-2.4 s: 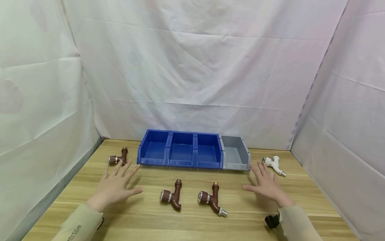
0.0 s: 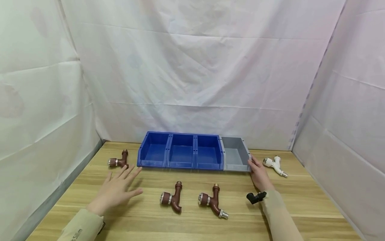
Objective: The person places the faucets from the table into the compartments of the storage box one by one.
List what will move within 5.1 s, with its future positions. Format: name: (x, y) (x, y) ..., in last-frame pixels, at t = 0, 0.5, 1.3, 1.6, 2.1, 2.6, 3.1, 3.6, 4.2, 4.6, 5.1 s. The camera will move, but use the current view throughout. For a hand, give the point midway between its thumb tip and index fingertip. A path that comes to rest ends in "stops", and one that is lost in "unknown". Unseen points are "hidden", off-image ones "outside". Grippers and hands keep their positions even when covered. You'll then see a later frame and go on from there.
left hand: (141, 179) (139, 178) (137, 172) (135, 168) (131, 164) (129, 160) unknown

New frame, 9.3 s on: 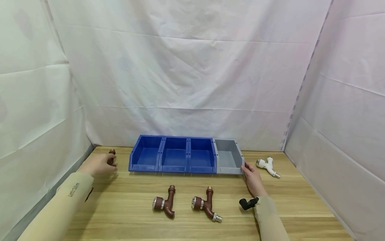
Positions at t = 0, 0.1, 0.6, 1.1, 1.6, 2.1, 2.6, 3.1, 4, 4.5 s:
brown faucet with chrome-trimmed knob: (111, 160) (110, 159) (110, 158) (110, 157) (111, 156) (112, 154) (113, 153) (116, 152) (118, 149) (120, 148)
left hand: (115, 164) (115, 164) (114, 162) (115, 161) (116, 160) (117, 158) (118, 157) (120, 156) (124, 154) (126, 153)

